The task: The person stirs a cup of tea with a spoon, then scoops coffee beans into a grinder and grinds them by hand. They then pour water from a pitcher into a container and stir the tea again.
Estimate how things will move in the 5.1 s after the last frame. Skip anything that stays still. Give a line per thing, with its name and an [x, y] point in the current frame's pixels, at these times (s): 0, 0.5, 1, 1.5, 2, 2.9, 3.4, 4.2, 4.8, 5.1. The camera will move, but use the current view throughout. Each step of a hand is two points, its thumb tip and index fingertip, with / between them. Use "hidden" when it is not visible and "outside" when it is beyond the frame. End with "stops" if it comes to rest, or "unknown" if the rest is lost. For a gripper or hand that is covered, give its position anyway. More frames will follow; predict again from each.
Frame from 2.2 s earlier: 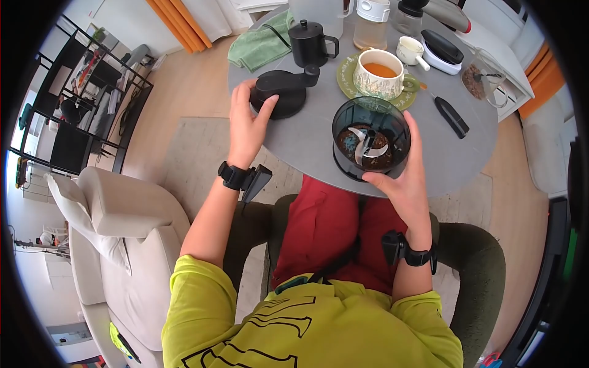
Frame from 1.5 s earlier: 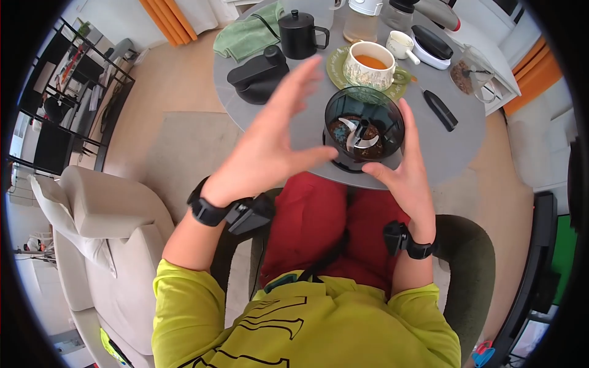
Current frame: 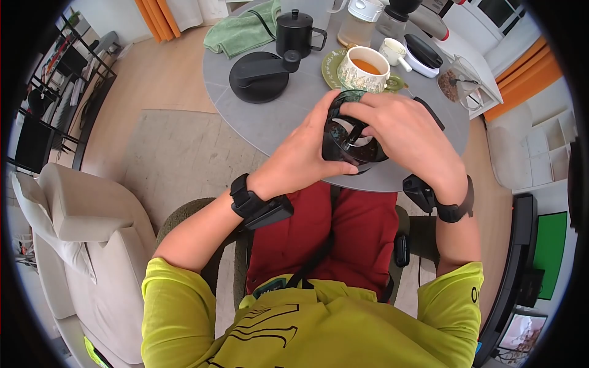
curved metal blades on black shaft: [352, 135] [353, 138] [351, 137] [354, 134] [351, 138] [350, 138] [352, 135] [382, 115] [381, 113] [432, 122]
right hand: [366, 129]/[366, 118] [366, 132]/[368, 121] [378, 131]/[376, 121] [378, 129]/[374, 119] [370, 126]/[370, 114] [372, 131]/[370, 123] [374, 131]/[366, 121] [405, 116]/[402, 104] [409, 115]/[405, 102] [440, 141]/[434, 128]

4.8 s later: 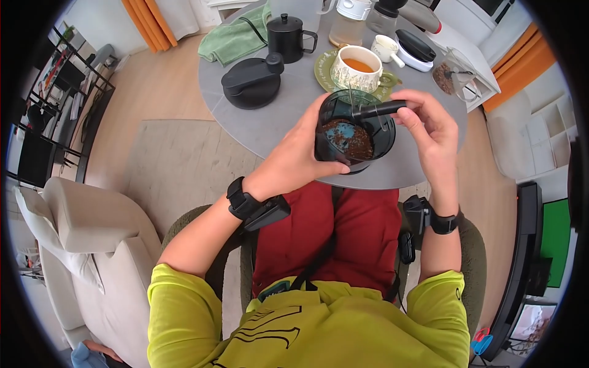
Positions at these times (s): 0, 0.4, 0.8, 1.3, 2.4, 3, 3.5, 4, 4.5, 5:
dark translucent grinder bowl: [355, 131] [356, 130] [359, 132] [356, 113] [374, 147] [352, 120] [366, 136] [371, 140] [357, 128] [344, 117]
curved metal blades on black shaft: [373, 110] [426, 116] [427, 120] [427, 120] [424, 122] stops
left hand: [345, 170]/[333, 92] [350, 175]/[331, 93] [352, 177]/[331, 96] [346, 172]/[324, 74] [352, 187]/[360, 99] [350, 176]/[325, 88] [351, 176]/[343, 88] [355, 176]/[340, 91] unknown
right hand: [401, 110]/[397, 98] [436, 135]/[430, 122] [432, 140]/[428, 127] stops

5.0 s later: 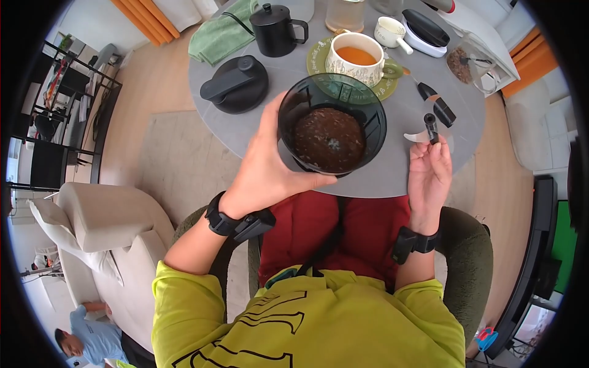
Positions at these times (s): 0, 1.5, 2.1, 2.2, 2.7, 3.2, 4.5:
dark translucent grinder bowl: [331, 126] [335, 136] [335, 136] [334, 137] [335, 137] [335, 137] [338, 155]
curved metal blades on black shaft: [431, 127] [333, 146] [331, 145] [329, 143] [330, 144] [332, 144] [333, 158]
left hand: [331, 179]/[295, 93] [337, 182]/[310, 101] [338, 183]/[309, 100] [338, 182]/[309, 101] [338, 182]/[309, 101] [338, 182]/[312, 102] [337, 186]/[305, 104]
right hand: [440, 146]/[435, 129] [352, 139]/[343, 130] [350, 143]/[346, 133] [351, 141]/[348, 132] [349, 137]/[343, 127] [357, 135]/[348, 126] [231, 93]/[209, 83]

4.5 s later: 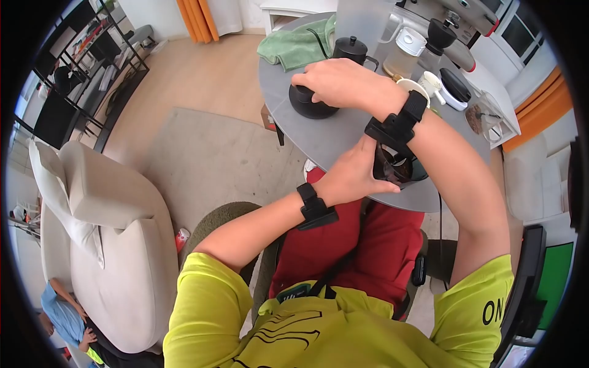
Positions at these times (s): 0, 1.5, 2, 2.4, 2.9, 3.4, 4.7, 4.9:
black grinder lid with crank handle: [314, 96] [435, 160] [437, 162] [421, 148] stops
dark translucent grinder bowl: [400, 167] [403, 187] stops
left hand: [394, 191]/[382, 123] [407, 182]/[406, 115] [407, 181]/[407, 115] [409, 178]/[406, 115] [404, 176]/[399, 112] [404, 153]/[400, 107] [404, 181]/[405, 115] [402, 182]/[406, 115]
right hand: [320, 97]/[301, 82] [443, 137]/[441, 125] [443, 141]/[444, 129] [468, 117]/[456, 95] [431, 179]/[439, 132] [419, 180]/[443, 139] [424, 178]/[437, 139] [421, 182]/[436, 140]

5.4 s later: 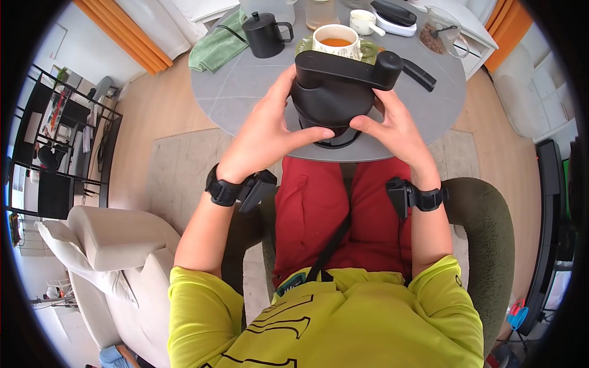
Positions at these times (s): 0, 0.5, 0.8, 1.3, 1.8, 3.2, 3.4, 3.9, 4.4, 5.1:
dark translucent grinder bowl: [335, 137] [335, 136] [335, 136] [333, 136] [334, 135] [329, 137] [331, 137] [344, 134] [368, 116] [365, 117]
left hand: [329, 135]/[308, 65] [334, 119]/[310, 66] [334, 118]/[310, 65] [332, 118]/[308, 65] [337, 116]/[306, 69] [323, 110]/[306, 66] [323, 111]/[307, 65] [329, 100]/[311, 63] [319, 78]/[315, 61] [322, 67]/[313, 64]
right hand: [348, 123]/[353, 71] [396, 72]/[382, 35] [379, 72]/[392, 38] [387, 77]/[380, 44] [381, 72]/[378, 41] [396, 81]/[393, 41] [397, 78]/[402, 41] [344, 132]/[363, 66] [340, 135]/[367, 66] [337, 134]/[367, 66]

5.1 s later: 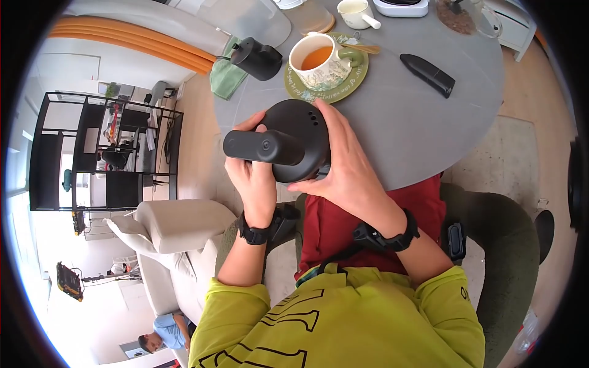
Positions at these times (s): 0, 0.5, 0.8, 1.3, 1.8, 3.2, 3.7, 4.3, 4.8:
dark translucent grinder bowl: [322, 167] [323, 167] [325, 168] [325, 172] [334, 173] [326, 169] [327, 170] [329, 165] [299, 183]
left hand: [261, 129]/[265, 116] [265, 128]/[269, 111] [268, 131]/[275, 109] [258, 125]/[261, 112] [275, 122]/[286, 105] [258, 111]/[275, 111] [266, 109]/[280, 109] [280, 150]/[266, 105] [290, 165]/[271, 106]
right hand: [295, 184]/[323, 102] [298, 184]/[318, 101] [301, 186]/[319, 102] [301, 189]/[327, 113] [308, 196]/[332, 114] [304, 190]/[329, 121] [304, 190]/[327, 121] [326, 171]/[329, 101] [344, 157]/[328, 111]

